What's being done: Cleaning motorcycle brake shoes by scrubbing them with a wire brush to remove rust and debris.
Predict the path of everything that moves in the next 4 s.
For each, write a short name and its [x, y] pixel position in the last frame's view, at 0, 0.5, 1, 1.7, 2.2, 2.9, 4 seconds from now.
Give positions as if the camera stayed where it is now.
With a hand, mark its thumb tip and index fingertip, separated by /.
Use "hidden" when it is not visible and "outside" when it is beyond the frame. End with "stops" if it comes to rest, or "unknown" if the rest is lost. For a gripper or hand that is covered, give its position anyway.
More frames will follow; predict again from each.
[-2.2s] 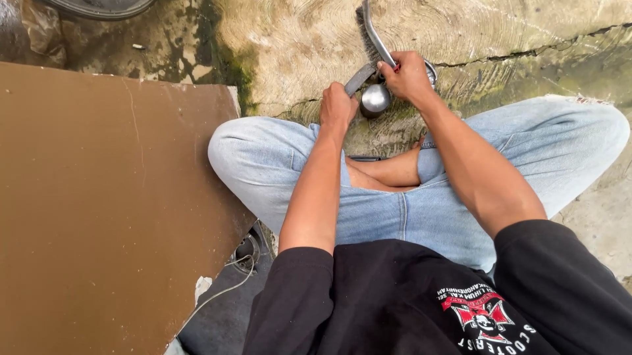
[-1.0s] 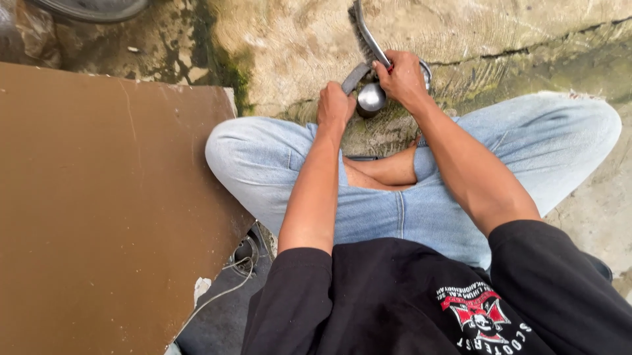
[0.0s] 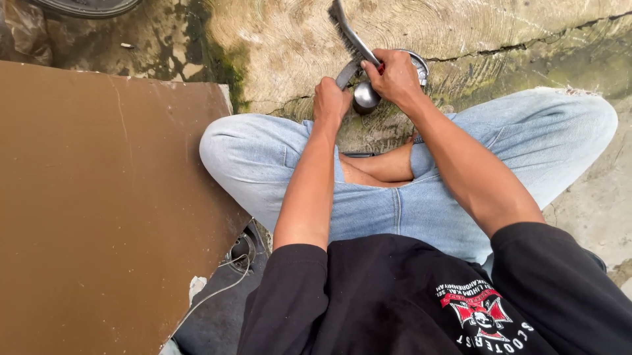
gray-handled wire brush: [359, 45] [356, 48] [369, 35] [372, 35] [376, 35] [377, 33] [375, 37]
left hand: [345, 93]/[343, 94] [348, 91]/[344, 92] [353, 77]/[352, 75] [353, 77]/[349, 87] [352, 79]/[348, 87] [354, 80]/[349, 90] [356, 82]/[355, 90]
right hand: [367, 64]/[367, 66] [363, 65]/[364, 67] [367, 46]/[373, 40] [371, 49]/[372, 49] [375, 49]/[373, 50] [373, 38]/[376, 52] [370, 51]/[373, 62]

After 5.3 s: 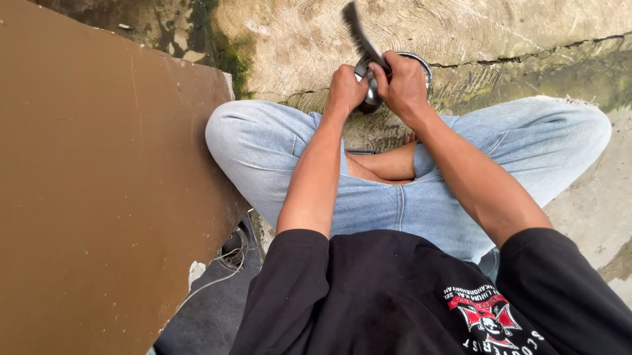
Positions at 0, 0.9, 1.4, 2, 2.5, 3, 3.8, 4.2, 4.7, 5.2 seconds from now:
gray-handled wire brush: [368, 48] [386, 40] [384, 41] [390, 37] [389, 38] [389, 35] [385, 37] [378, 42] [373, 43] [361, 53]
right hand: [374, 63]/[380, 73] [385, 55]/[386, 64] [385, 58]/[388, 67] [388, 53]/[392, 64] [388, 56]/[392, 67] [387, 53]/[390, 62] [389, 55]/[392, 62] [385, 58]/[390, 65] [379, 59]/[382, 65] [374, 70]/[379, 74]

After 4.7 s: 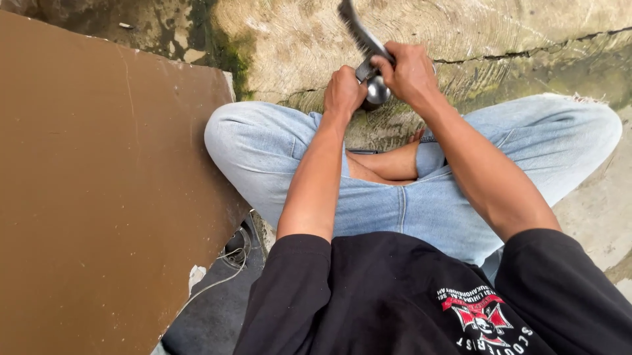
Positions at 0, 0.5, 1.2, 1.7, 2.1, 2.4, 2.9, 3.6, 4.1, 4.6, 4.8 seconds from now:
gray-handled wire brush: [369, 41] [357, 53] [367, 44] [370, 43] [374, 37] [363, 44] [362, 46] [375, 39] [383, 32] [383, 36] [381, 38]
right hand: [376, 57]/[380, 63] [370, 69]/[376, 73] [373, 64]/[378, 69] [375, 63]/[380, 69] [375, 57]/[376, 65] [370, 61]/[374, 71] [371, 61]/[374, 72] [378, 57]/[382, 67] [383, 51]/[385, 56] [384, 54]/[386, 62] [382, 56]/[387, 63]

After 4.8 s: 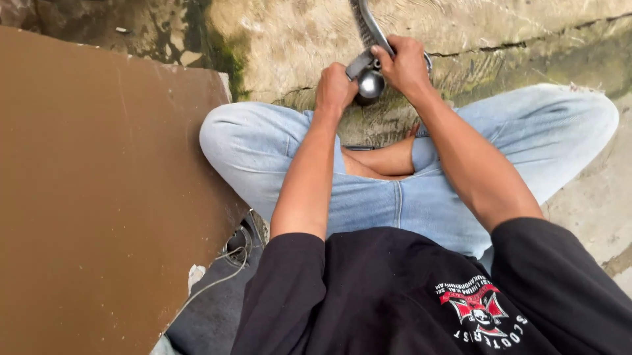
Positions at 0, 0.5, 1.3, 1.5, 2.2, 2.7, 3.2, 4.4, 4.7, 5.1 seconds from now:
gray-handled wire brush: [376, 32] [375, 37] [375, 35] [376, 33] [371, 30] [372, 30] [371, 31] [360, 39] [356, 40] [375, 30]
left hand: [357, 81]/[349, 85] [352, 87]/[344, 87] [344, 91]/[342, 88] [346, 92]/[337, 88] [342, 95]/[335, 91] [344, 95]/[339, 90] [346, 93]/[343, 88] [354, 86]/[353, 88] stops
right hand: [378, 50]/[384, 57] [377, 55]/[378, 62] [377, 55]/[378, 61] [377, 53]/[379, 57] [376, 49]/[379, 54] [377, 49]/[378, 48] [374, 49]/[376, 52] [367, 58]/[373, 68] [366, 56]/[373, 69] [377, 49]/[381, 59]

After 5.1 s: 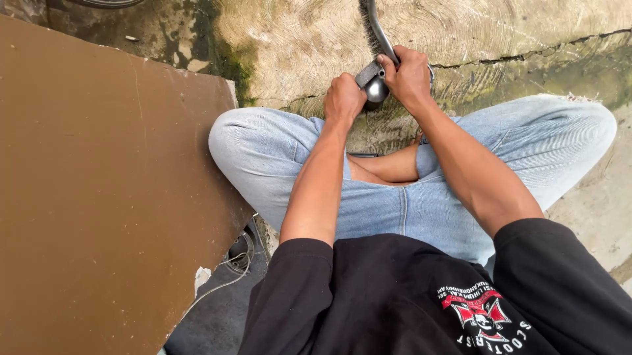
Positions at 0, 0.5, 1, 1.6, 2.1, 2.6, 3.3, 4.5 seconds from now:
gray-handled wire brush: [381, 38] [378, 39] [376, 42] [380, 40] [380, 42] [375, 44] [376, 43] [372, 49]
curved gray brake shoe: [365, 75] [364, 74] [362, 76] [359, 75] [359, 75] [356, 78] stops
left hand: [356, 96]/[357, 95] [359, 94]/[353, 92] [359, 94]/[354, 92] [350, 95]/[346, 96] stops
right hand: [383, 57]/[387, 67] [379, 56]/[386, 64] [378, 59]/[378, 61] [381, 57]/[388, 61] [382, 59]/[383, 58] [379, 64]/[383, 62] [380, 63]/[381, 55] [376, 68]/[377, 66]

